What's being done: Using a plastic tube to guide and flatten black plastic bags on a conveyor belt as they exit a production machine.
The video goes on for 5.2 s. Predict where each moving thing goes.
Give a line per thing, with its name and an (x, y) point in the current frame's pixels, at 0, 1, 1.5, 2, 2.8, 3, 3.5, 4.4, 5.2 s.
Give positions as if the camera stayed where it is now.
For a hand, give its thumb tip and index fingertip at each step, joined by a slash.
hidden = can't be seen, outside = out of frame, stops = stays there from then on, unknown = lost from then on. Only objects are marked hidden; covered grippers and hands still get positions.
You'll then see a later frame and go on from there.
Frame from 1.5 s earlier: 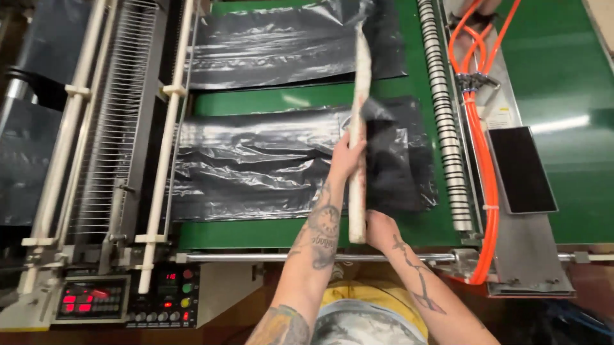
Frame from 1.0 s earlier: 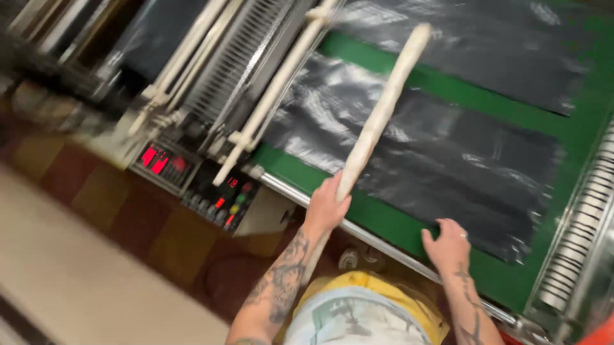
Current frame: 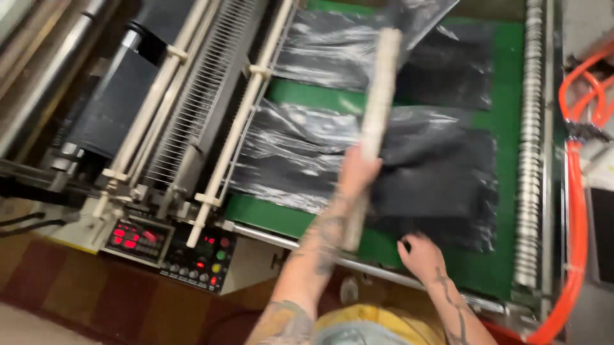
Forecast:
long white wrapped plastic tube: (371, 140) (266, 171) (288, 135) (455, 165) (272, 180) (254, 158) (320, 144) (251, 148) (255, 141)
left hand: (380, 161)/(367, 152) (276, 222)/(257, 206) (293, 156)/(277, 134) (456, 177)/(454, 171) (277, 229)/(261, 210) (263, 198)/(242, 178) (314, 179)/(302, 158) (263, 233)/(246, 221) (259, 181)/(243, 158)
right hand: (399, 243)/(403, 244) (399, 240)/(407, 229) (395, 252)/(403, 239) (411, 275)/(419, 287) (394, 253)/(404, 235) (405, 263)/(412, 258) (412, 272)/(425, 291) (407, 269)/(425, 290) (399, 275)/(420, 295)

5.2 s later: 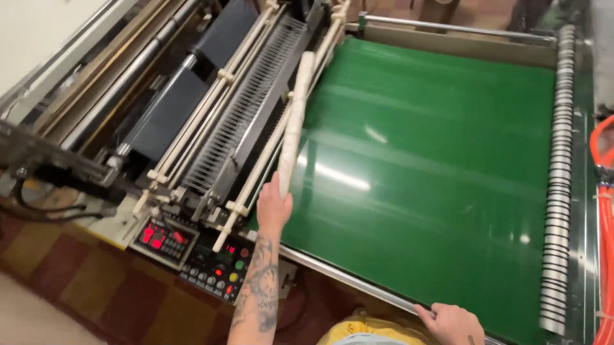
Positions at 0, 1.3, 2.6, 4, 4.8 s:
long white wrapped plastic tube: (289, 158) (321, 182) (338, 147) (272, 155) (441, 192)
left hand: (288, 195)/(276, 173) (314, 252)/(298, 230) (338, 168)/(330, 147) (279, 191)/(263, 172) (429, 223)/(424, 198)
right hand: (416, 305)/(438, 329) (425, 268)/(427, 260) (416, 271)/(426, 264) (419, 270)/(427, 261) (421, 273)/(425, 271)

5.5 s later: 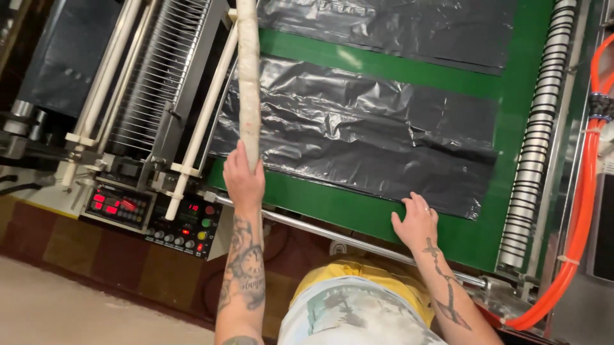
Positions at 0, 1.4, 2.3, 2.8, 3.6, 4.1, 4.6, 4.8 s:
long white wrapped plastic tube: (249, 110) (287, 139) (387, 87) (378, 127) (247, 84) (423, 134) (345, 151) (278, 129)
left hand: (263, 162)/(242, 142) (282, 194)/(270, 170) (377, 130)/(371, 112) (366, 161)/(371, 138) (254, 124)/(233, 101) (428, 135)/(416, 113) (325, 197)/(323, 173) (276, 196)/(263, 171)

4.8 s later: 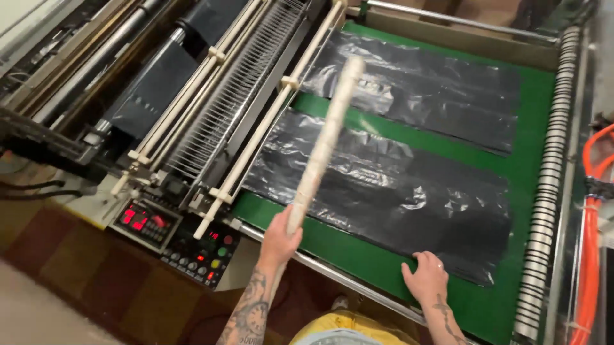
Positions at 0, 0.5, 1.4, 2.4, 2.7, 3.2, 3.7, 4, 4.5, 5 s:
long white wrapped plastic tube: (313, 172) (290, 142) (366, 197) (350, 136) (455, 188) (344, 179) (277, 171) (307, 143) (442, 190) (299, 172)
left hand: (301, 231)/(292, 208) (292, 181)/(278, 160) (347, 241)/(342, 214) (346, 171)/(337, 153) (462, 189)/(455, 176) (313, 237)/(310, 212) (281, 208)/(266, 192) (311, 169)/(298, 149) (452, 192)/(443, 174) (286, 234)/(276, 211)
right hand: (404, 267)/(414, 258) (404, 267)/(413, 259) (412, 259)/(423, 250) (410, 268)/(416, 266) (411, 273)/(414, 279) (411, 267)/(422, 259) (411, 266)/(418, 257) (407, 263)/(412, 257) (407, 270)/(408, 268) (406, 263)/(417, 255)

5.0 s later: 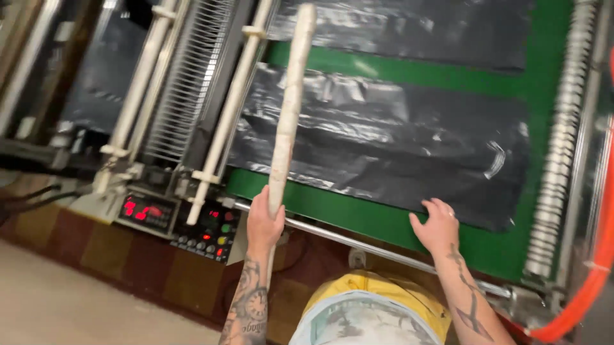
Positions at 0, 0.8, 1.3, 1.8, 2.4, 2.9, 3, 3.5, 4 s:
long white wrapped plastic tube: (285, 139) (365, 111) (392, 153) (260, 153) (295, 114) (294, 126) (283, 132) (289, 135) (289, 132)
left hand: (284, 207)/(269, 185) (374, 129)/(359, 107) (376, 190)/(373, 161) (278, 193)/(255, 179) (297, 152)/(279, 130) (294, 225)/(276, 207) stops
right hand: (412, 214)/(424, 203) (396, 230)/(403, 231) (406, 220)/(413, 215) (403, 215)/(418, 200) (404, 247)/(412, 243) (410, 262)/(433, 275) (411, 264)/(434, 276) stops

